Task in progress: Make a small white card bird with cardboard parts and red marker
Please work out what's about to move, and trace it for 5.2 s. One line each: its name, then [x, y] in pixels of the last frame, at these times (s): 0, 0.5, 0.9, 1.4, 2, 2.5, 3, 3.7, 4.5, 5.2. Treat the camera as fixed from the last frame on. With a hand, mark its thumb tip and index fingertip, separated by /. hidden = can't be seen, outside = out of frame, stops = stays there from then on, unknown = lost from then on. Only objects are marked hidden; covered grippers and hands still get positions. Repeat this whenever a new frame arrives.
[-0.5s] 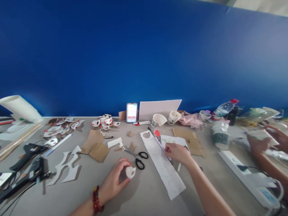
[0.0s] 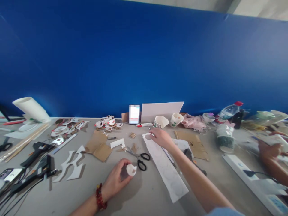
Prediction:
red marker with white barrel: [146, 125] [142, 125] [139, 126] [137, 161] [170, 157] [152, 166] [146, 168] [140, 169] stops
red marker cap: [139, 126] [137, 126] [135, 126] [125, 163] [133, 184] [126, 144] [128, 144] stops
left hand: [130, 176]/[130, 165] [130, 178]/[133, 167] [130, 180]/[131, 168] [126, 163]/[126, 164] [130, 182]/[124, 203] [127, 143]/[126, 142] [129, 177]/[130, 167] stops

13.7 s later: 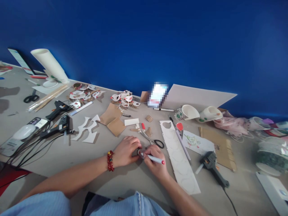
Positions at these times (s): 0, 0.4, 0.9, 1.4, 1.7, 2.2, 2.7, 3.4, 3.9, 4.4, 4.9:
red marker with white barrel: [154, 158] [153, 158] [154, 159] [155, 159] [154, 159] [154, 159] [155, 158] [155, 158] [161, 157] stops
right hand: [146, 153]/[146, 156] [146, 154]/[146, 157] [146, 154]/[146, 156] [147, 154]/[146, 157] [147, 154]/[146, 157] [147, 154]/[146, 157] [147, 153]/[146, 157] [146, 153]/[146, 157] [155, 149]/[153, 143] stops

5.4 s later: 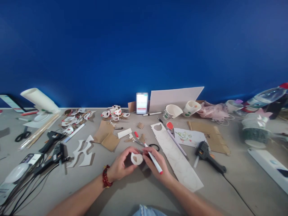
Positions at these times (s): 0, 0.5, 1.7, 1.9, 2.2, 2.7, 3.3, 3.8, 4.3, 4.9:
right hand: [146, 157]/[143, 152] [145, 156]/[142, 151] [144, 160]/[142, 163] stops

